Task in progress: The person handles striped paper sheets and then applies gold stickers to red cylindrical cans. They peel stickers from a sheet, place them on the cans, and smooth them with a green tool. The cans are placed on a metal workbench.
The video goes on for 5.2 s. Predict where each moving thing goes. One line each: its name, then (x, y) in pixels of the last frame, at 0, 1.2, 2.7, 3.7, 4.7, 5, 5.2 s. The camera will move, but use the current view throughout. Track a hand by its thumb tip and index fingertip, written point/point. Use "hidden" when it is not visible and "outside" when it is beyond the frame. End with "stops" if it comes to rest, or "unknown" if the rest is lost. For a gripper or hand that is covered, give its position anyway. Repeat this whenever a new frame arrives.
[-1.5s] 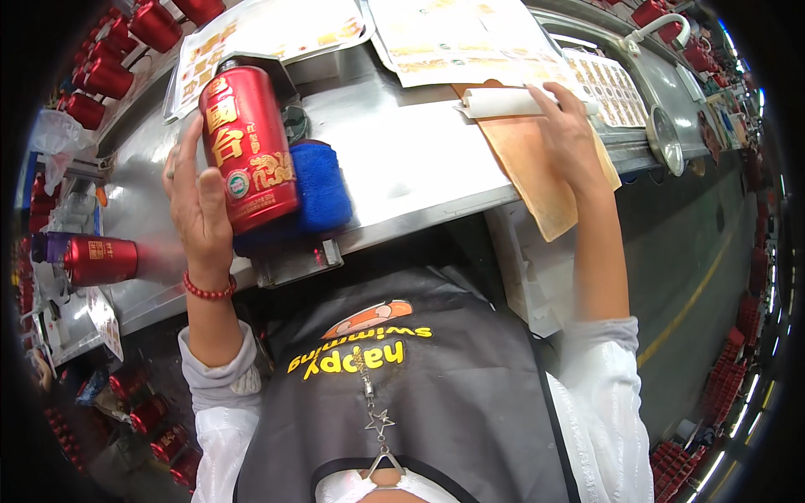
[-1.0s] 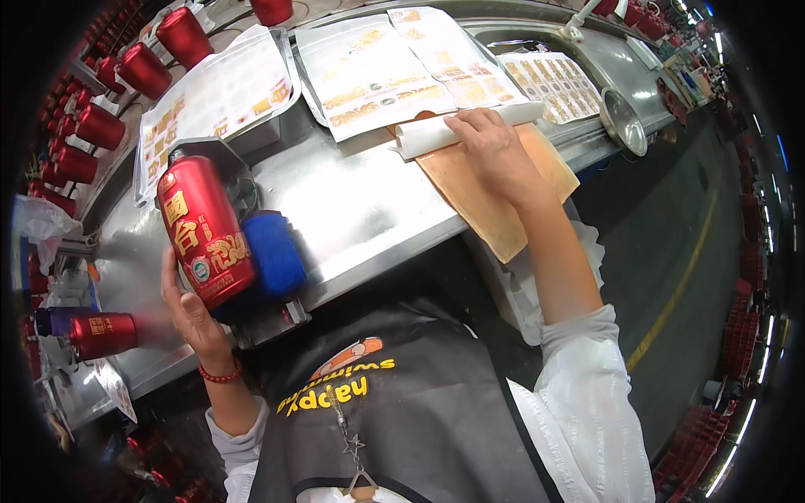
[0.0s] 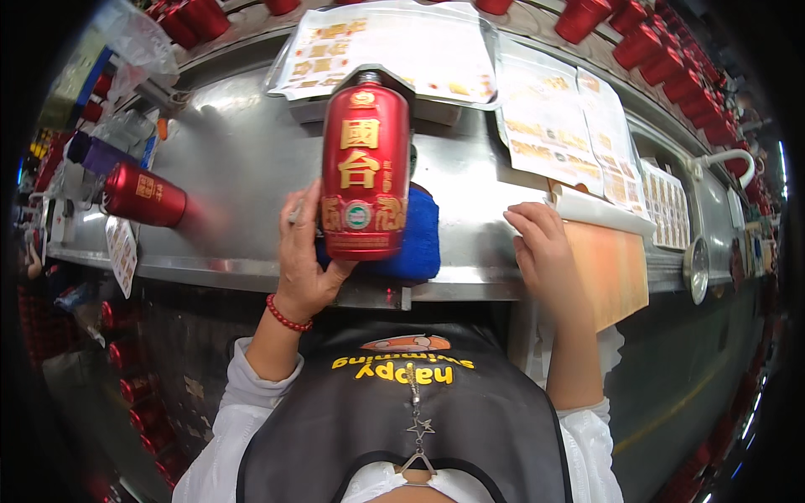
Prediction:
gold square-seal sticker: hidden hidden (403, 180) (376, 163) (377, 157) stops
left hand: (365, 257)/(315, 184) (362, 258)/(317, 179) (393, 262)/(323, 158) (366, 145)/(336, 105) (359, 149)/(343, 107) (337, 141)/(343, 107) (344, 147)/(346, 108)
right hand: (523, 241)/(512, 217) (606, 127)/(594, 109) (414, 161)/(434, 145) (403, 159)/(396, 119) (392, 194)/(391, 141) (402, 191)/(405, 131) (401, 196)/(401, 135)

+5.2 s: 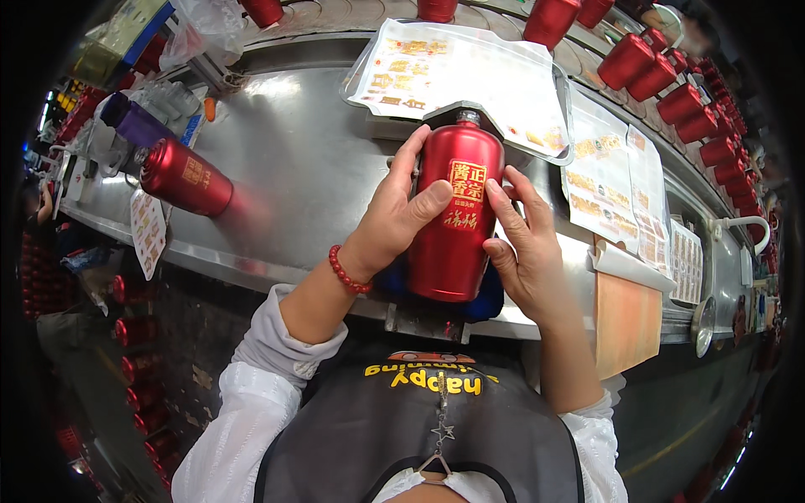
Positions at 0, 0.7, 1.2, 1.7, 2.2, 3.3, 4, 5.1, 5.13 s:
red bottle with gold lettering: (455, 210) (457, 209) (456, 208) (461, 208) (483, 235) (328, 127) (255, 85) (263, 74) (263, 74)
plain red bottle: hidden hidden hidden hidden hidden outside outside (441, 229) (439, 228)
green scraper: hidden (489, 276) (456, 120) (500, 195) (566, 240) (330, 179) hidden (511, 209) (507, 213)
gold square-seal sticker: (464, 195) (465, 192) (465, 196) (474, 194) (496, 206) (338, 134) (266, 78) (280, 66) (280, 66)
left hand: (445, 185)/(430, 135) (447, 271)/(470, 182) (452, 326)/(473, 264) (439, 120)/(455, 122) (491, 135)/(487, 148) (263, 41)/(280, 45) (233, 44)/(223, 50) (448, 154)/(480, 162) (446, 157)/(475, 168)
right hand: (482, 239)/(493, 181) (490, 275)/(494, 261) (455, 129)/(471, 125) (504, 211)/(508, 194) (557, 244)/(563, 233) (352, 207)/(323, 203) (524, 7)/outside (525, 125)/(486, 144) (519, 138)/(480, 153)

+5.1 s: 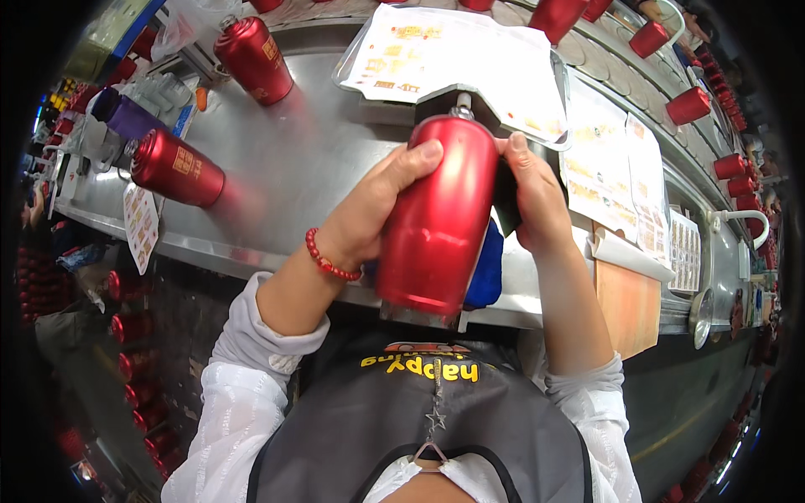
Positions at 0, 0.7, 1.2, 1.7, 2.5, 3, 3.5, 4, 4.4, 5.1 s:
plain red bottle: (436, 214) (453, 195) (454, 187) (450, 183) (465, 200) stops
green scraper: (506, 199) hidden hidden hidden (587, 142) (583, 190) (572, 206) (553, 214) (552, 213) (547, 220)
gold character sticker: hidden hidden (525, 65) (527, 52) (514, 165) (514, 196) (509, 223) (498, 228) (503, 226) (498, 219)
left hand: (444, 140)/(473, 153) (458, 143)/(453, 137) (452, 147)/(448, 132) (450, 152)/(446, 131) (509, 139)/(504, 120) (500, 196)/(498, 182) (496, 202)/(493, 196) (490, 203)/(487, 202) (498, 222)/(488, 199) (498, 213)/(493, 196)
right hand: (518, 122)/(477, 138) (553, 125)/(531, 114) (533, 64)/(522, 53) (530, 38)/(537, 37) (530, 138)/(543, 118) (540, 205)/(545, 182) (529, 222)/(549, 212) (507, 214)/(518, 204) (512, 215)/(522, 206) (501, 215)/(517, 208)

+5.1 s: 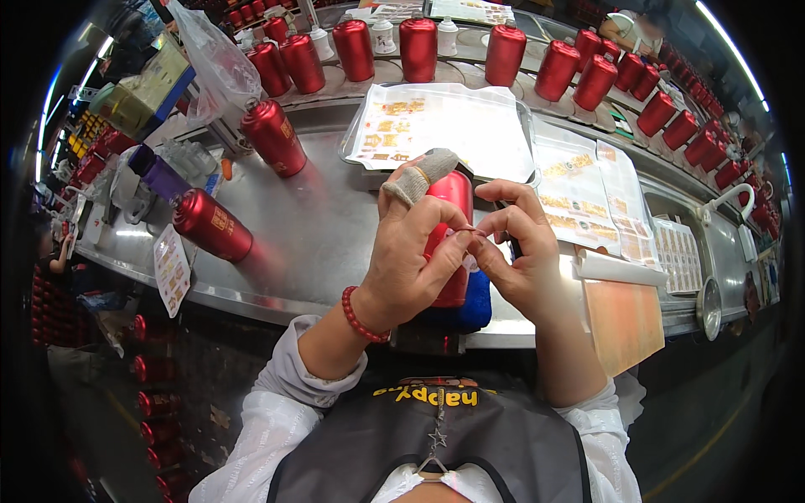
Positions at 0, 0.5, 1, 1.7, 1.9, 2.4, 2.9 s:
green scraper: (507, 240) (507, 242) (511, 238) (509, 248) (523, 237) (553, 222) (541, 213)
gold character sticker: (468, 246) (467, 244) (470, 243) (465, 238) (470, 246) (488, 235) (483, 231)
left hand: (464, 239)/(458, 227) (453, 241)/(472, 236) (448, 245)/(457, 244) (453, 235)/(452, 201) (455, 237)/(453, 201) (430, 293)/(398, 208) (440, 307)/(406, 220)
right hand: (470, 243)/(481, 235) (468, 244)/(476, 235) (475, 244)/(481, 237) (466, 251)/(476, 234) (483, 240)/(491, 228) (513, 226)/(518, 222) (512, 219)/(518, 217)

